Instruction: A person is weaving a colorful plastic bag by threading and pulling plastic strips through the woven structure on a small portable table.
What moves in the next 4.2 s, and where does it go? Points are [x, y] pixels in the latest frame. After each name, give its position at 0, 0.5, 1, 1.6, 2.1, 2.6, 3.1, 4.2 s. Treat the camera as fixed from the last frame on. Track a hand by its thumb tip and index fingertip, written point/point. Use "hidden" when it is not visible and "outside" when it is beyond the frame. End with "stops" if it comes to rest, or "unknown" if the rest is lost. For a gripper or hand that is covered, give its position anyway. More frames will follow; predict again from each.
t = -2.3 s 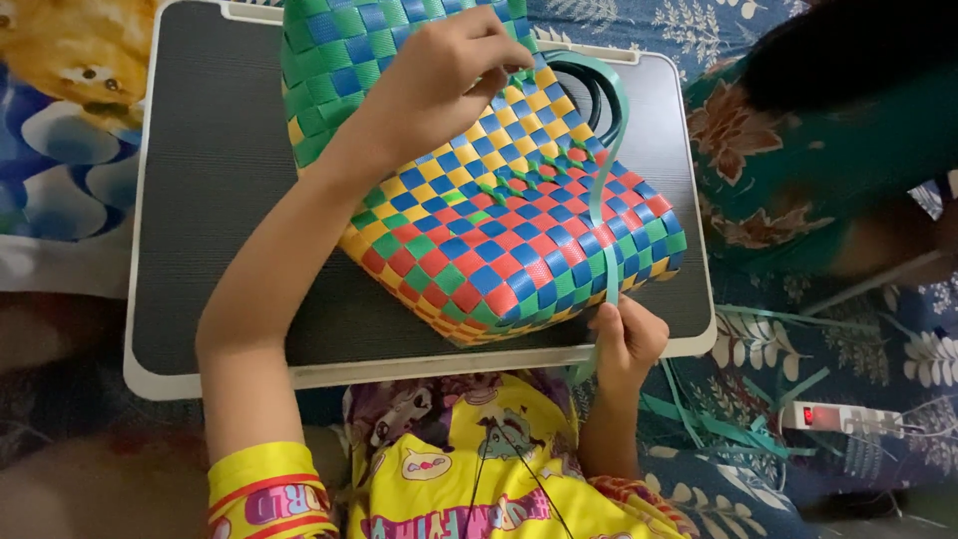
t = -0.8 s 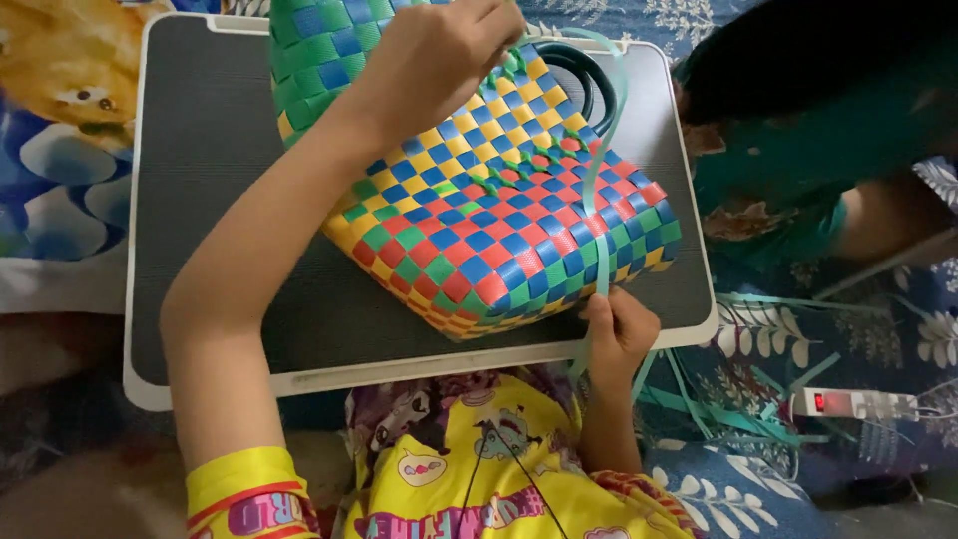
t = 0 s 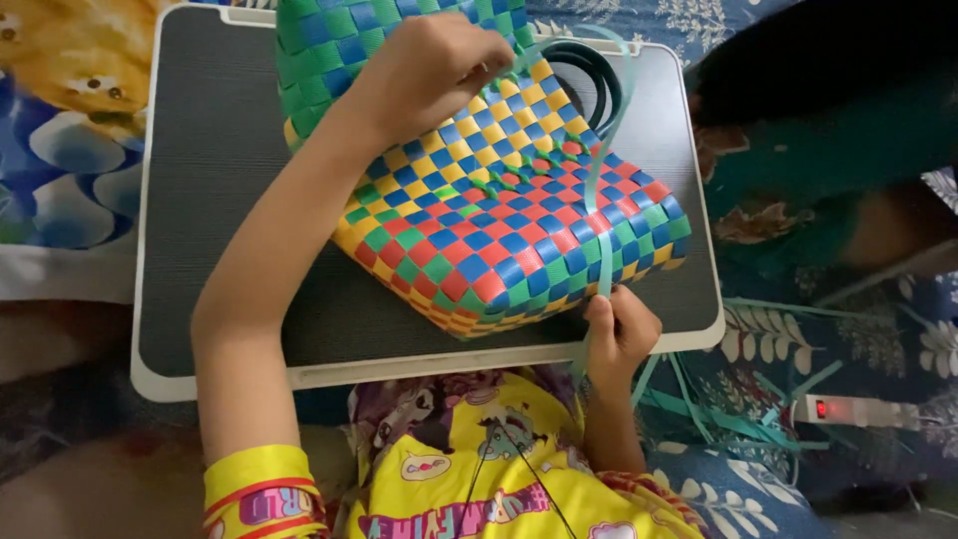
light teal plastic strip: [594, 168] [589, 167] [587, 172] [586, 179] [577, 204] [638, 272] [659, 278] [686, 296]
left hand: [494, 64]/[497, 73] [490, 64]/[486, 71] [480, 90]/[476, 94] [479, 95]/[470, 105] [479, 87]/[461, 101] [477, 92]/[461, 104] [473, 91]/[454, 111] [433, 56]/[442, 5]
right hand: [600, 302]/[592, 325] [598, 305]/[591, 328] [599, 303]/[592, 328] [601, 303]/[590, 328] [607, 311]/[608, 343] [716, 388]/[709, 401] [743, 388]/[722, 399] [760, 398]/[739, 406]

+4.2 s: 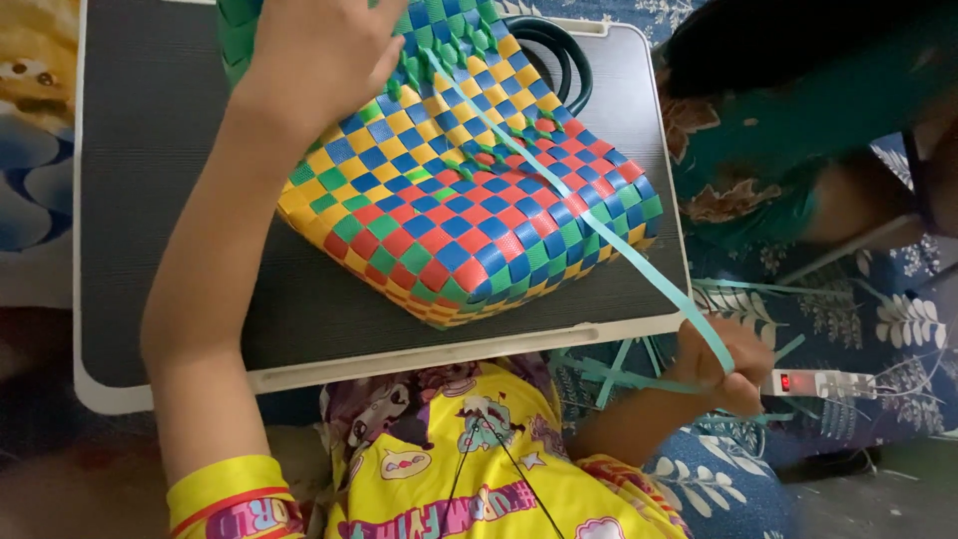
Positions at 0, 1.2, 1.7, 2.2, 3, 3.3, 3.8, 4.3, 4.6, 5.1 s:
light teal plastic strip: [659, 281] [829, 368] [828, 490] [738, 371] [629, 480] [676, 477] [759, 435] [659, 303] [598, 270] [628, 297]
left hand: [397, 36]/outside [398, 34]/outside [392, 28]/outside [404, 38]/outside [554, 361]/[643, 366] [566, 368]/[556, 368] [537, 346]/[489, 350] [497, 248]/[439, 273] [495, 216]/[464, 233] [532, 265]/[505, 275]
right hand: [729, 380]/[709, 388] [908, 507]/[876, 502] [918, 522]/[909, 510] [724, 349]/[722, 374] [681, 511]/[643, 493] [729, 509]/[695, 490] [854, 482]/[831, 477] [793, 370]/[771, 359] [741, 350]/[777, 335] [564, 406]/[537, 379]

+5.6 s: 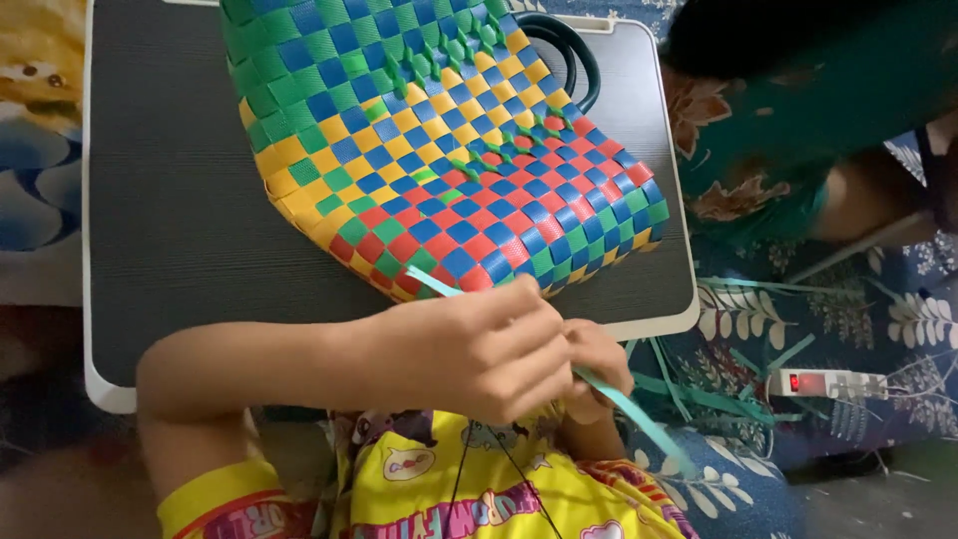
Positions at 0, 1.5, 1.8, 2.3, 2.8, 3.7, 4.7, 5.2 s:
light teal plastic strip: [629, 409] [659, 430] [654, 429] [628, 436] [596, 441] [604, 418] [607, 394] [596, 374]
left hand: [565, 338]/[534, 342] [449, 319]/[535, 227] [443, 313]/[528, 227] [439, 314]/[525, 229] [434, 316]/[529, 229] [450, 342]/[527, 232] [451, 337]/[529, 249] [458, 332]/[537, 246]
right hand: [583, 374]/[569, 342] [578, 325]/[586, 329] [579, 322]/[582, 331] [552, 319]/[565, 318] [547, 291]/[560, 308] [534, 323]/[542, 308] [573, 342]/[573, 321] [575, 353]/[580, 335]

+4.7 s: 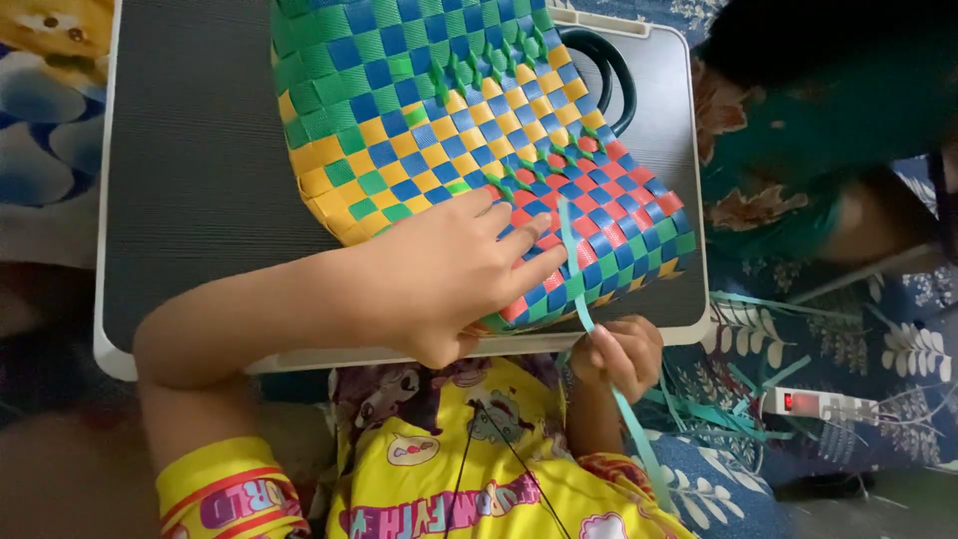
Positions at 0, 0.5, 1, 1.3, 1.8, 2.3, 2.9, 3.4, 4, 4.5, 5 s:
light teal plastic strip: [623, 404] [611, 383] [600, 347] [600, 331] [577, 328] [595, 333] [608, 333] [605, 334] [581, 329] stops
left hand: [472, 336]/[559, 256] [479, 332]/[566, 253] [480, 334]/[560, 257] [479, 330]/[550, 265] [481, 334]/[563, 249] [480, 335]/[556, 258] [483, 334]/[548, 264] [486, 331]/[548, 262] [490, 332]/[555, 255] stops
right hand: [591, 350]/[593, 329] [590, 360]/[597, 343] [607, 382]/[595, 357] [603, 339]/[595, 326] [575, 340]/[573, 332] [614, 356]/[620, 351] [632, 357]/[647, 346] [615, 353]/[638, 352] [561, 352]/[578, 339] [577, 327]/[594, 317] [585, 308]/[588, 304]

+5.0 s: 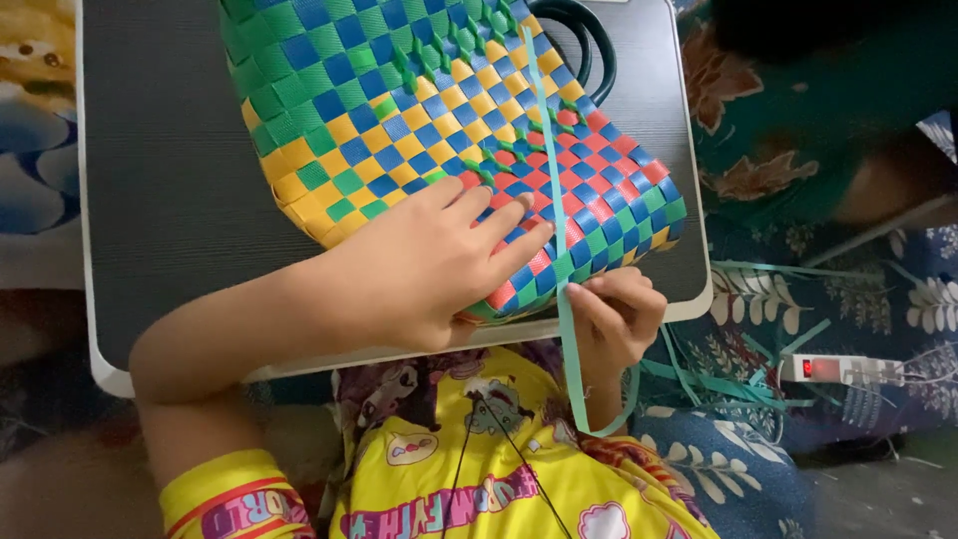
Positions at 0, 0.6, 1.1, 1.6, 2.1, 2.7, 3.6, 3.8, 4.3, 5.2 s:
light teal plastic strip: [566, 307] [565, 308] [564, 308] [563, 306] [564, 309] [564, 308] [563, 309] [563, 309] [564, 314] [571, 282]
right hand: [572, 291]/[574, 287] [584, 290]/[586, 297] [590, 286]/[585, 293] [569, 294]/[565, 294] [588, 284]/[578, 287] [597, 277]/[591, 283] [653, 247]/[660, 257] [675, 238]/[669, 258] [575, 376]/[556, 358] [584, 310]/[574, 312]

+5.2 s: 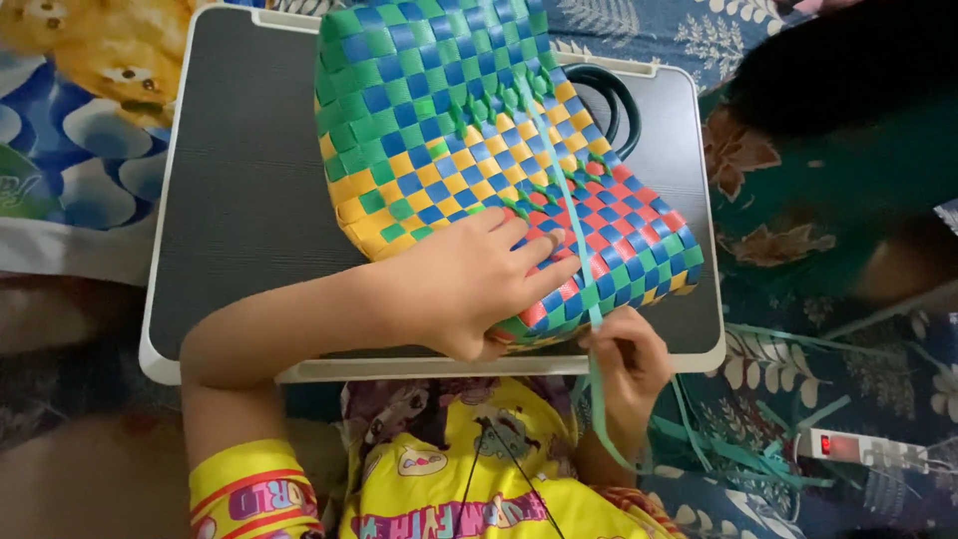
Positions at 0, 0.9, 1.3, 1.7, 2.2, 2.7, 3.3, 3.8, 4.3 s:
light teal plastic strip: [593, 307] [589, 293] [591, 293] [587, 276] [584, 274] [584, 272] stops
left hand: [504, 343]/[572, 266] [508, 362]/[572, 273] [510, 355]/[575, 274] [510, 353]/[574, 271] [511, 356]/[573, 271] [511, 355]/[573, 269] [511, 356]/[573, 272] [515, 353]/[575, 267] [518, 348]/[577, 265]
right hand: [603, 334]/[594, 336] [601, 341]/[610, 343] [615, 388]/[604, 389] [599, 345]/[595, 367] [614, 372]/[605, 395] [621, 362]/[621, 397] [601, 339]/[592, 380] [599, 358]/[601, 386] [603, 352]/[598, 383]

